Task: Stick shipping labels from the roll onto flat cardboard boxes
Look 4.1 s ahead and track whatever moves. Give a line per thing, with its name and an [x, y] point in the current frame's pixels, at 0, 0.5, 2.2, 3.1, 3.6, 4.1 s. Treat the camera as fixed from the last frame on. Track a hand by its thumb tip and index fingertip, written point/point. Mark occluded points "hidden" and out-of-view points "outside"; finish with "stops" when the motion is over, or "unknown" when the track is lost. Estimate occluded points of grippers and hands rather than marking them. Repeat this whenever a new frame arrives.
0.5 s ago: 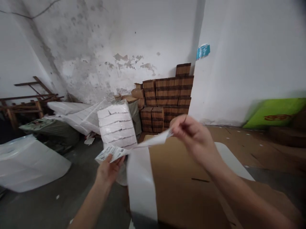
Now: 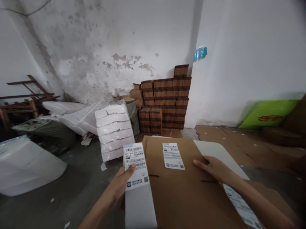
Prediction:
strip of shipping labels: [137, 178] [151, 178] [147, 180] [135, 195] [145, 196] [151, 185]
flat cardboard box: [182, 183] [232, 196] hidden hidden hidden hidden
flat cardboard box: hidden hidden [174, 189] [174, 189] [216, 207] outside
white shipping label: [173, 156] [245, 203] hidden hidden hidden hidden
white shipping label: hidden hidden [161, 177] [164, 161] [196, 182] outside
left hand: [137, 164]/[141, 165] [153, 171]/[155, 161] [160, 186]/[167, 178] [133, 172]/[135, 172] [142, 169]/[144, 166] [164, 191]/[166, 175]

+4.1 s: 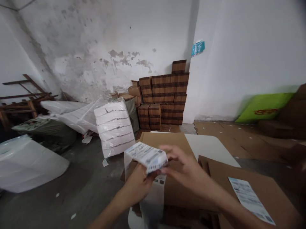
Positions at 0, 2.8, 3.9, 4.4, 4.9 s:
strip of shipping labels: [146, 167] [142, 169] [136, 172] [142, 168] [149, 177]
flat cardboard box: hidden [164, 165] [164, 165] [244, 190] [240, 188]
white shipping label: hidden [140, 156] [164, 150] [234, 168] [232, 177]
white shipping label: hidden hidden hidden [139, 155] [150, 175]
left hand: [157, 170]/[160, 159] [142, 156]/[145, 160] [133, 160]/[134, 159] [144, 154]/[144, 150] [142, 160]/[148, 159]

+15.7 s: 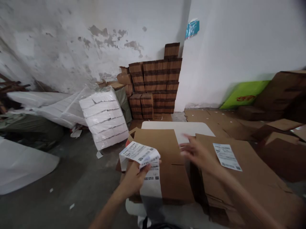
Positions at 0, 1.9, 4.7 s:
strip of shipping labels: [145, 164] [132, 172] [124, 174]
white shipping label: [151, 165] [225, 161] hidden
white shipping label: hidden [138, 167] [225, 159]
left hand: [149, 165]/[152, 157] [138, 174]/[140, 167] [126, 165]/[129, 166]
right hand: [189, 152]/[188, 140] [154, 169]/[150, 145] [161, 156]/[165, 144]

